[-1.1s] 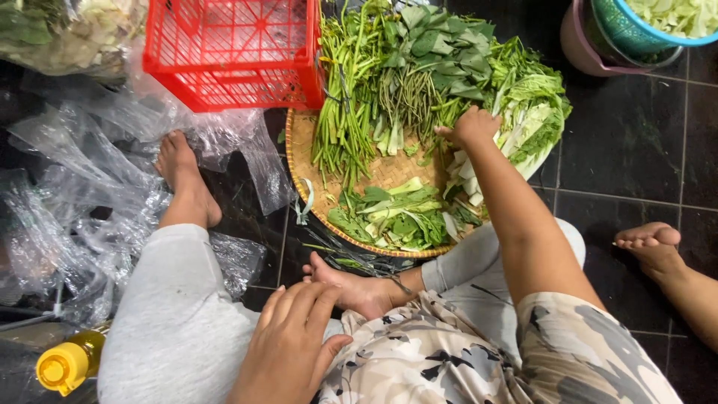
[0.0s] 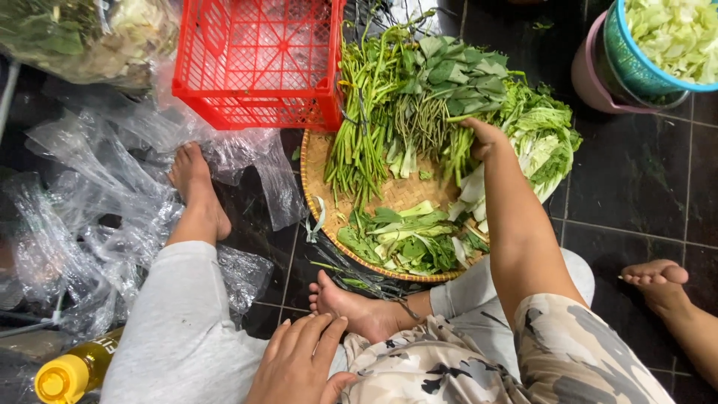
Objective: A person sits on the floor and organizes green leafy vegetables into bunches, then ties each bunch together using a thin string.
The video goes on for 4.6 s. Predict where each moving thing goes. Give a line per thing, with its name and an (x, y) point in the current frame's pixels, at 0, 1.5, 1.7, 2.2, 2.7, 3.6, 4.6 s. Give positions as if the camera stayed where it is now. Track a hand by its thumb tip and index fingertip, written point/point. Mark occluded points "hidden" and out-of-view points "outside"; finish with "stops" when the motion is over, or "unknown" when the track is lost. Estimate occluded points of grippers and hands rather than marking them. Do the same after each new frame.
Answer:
bunch of long-stemmed greens: (467, 132) (480, 112) (483, 110) (484, 113) (488, 105) (510, 125) (530, 100)
left hand: (355, 381)/(342, 319) (356, 385)/(341, 320) (356, 384)/(340, 322) (352, 393)/(341, 325) (354, 387)/(342, 322) (352, 388)/(345, 333) (357, 376)/(349, 323)
right hand: (462, 122)/(462, 128) (448, 135)/(462, 138) (454, 143)/(474, 138) (468, 133)/(492, 124) (467, 100)/(462, 120) (499, 136)/(518, 124) (546, 122)/(542, 80)

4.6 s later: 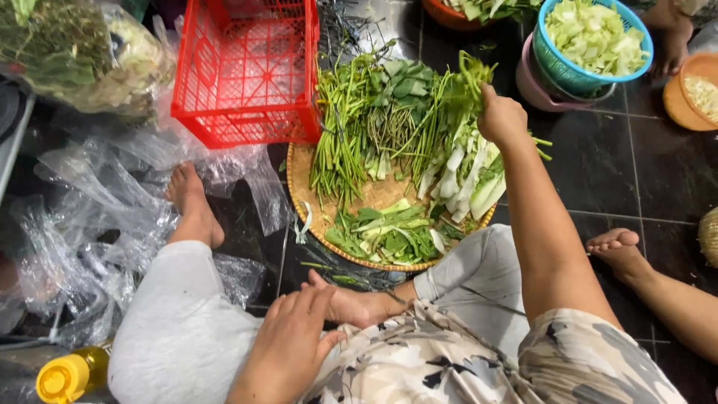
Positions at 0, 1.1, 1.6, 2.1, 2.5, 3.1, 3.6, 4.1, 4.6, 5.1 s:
bunch of long-stemmed greens: (476, 99) (619, 148) outside outside outside (520, 259) (546, 279) (537, 311) (544, 319) (544, 319)
thin dark string: (485, 297) (485, 297) (485, 297) (485, 297) (485, 297) (485, 297) (474, 295) (463, 292) (487, 296) (500, 305)
left hand: (344, 336)/(335, 290) (488, 214)/(492, 211) (422, 202)/(411, 186) (448, 151)/(446, 159) (558, 190)/(562, 218) (504, 221)/(517, 223) (528, 231)/(534, 236) (491, 312)/(482, 301) (506, 318)/(513, 314) (535, 323)/(547, 328)
right hand: (491, 114)/(483, 82) (597, 177)/(600, 153) (703, 181)/(708, 158) outside (674, 206)/(686, 184) (530, 262)/(539, 247) (548, 299)/(555, 267) (515, 331)/(545, 307) (538, 334)/(547, 319) (555, 329)/(558, 329)

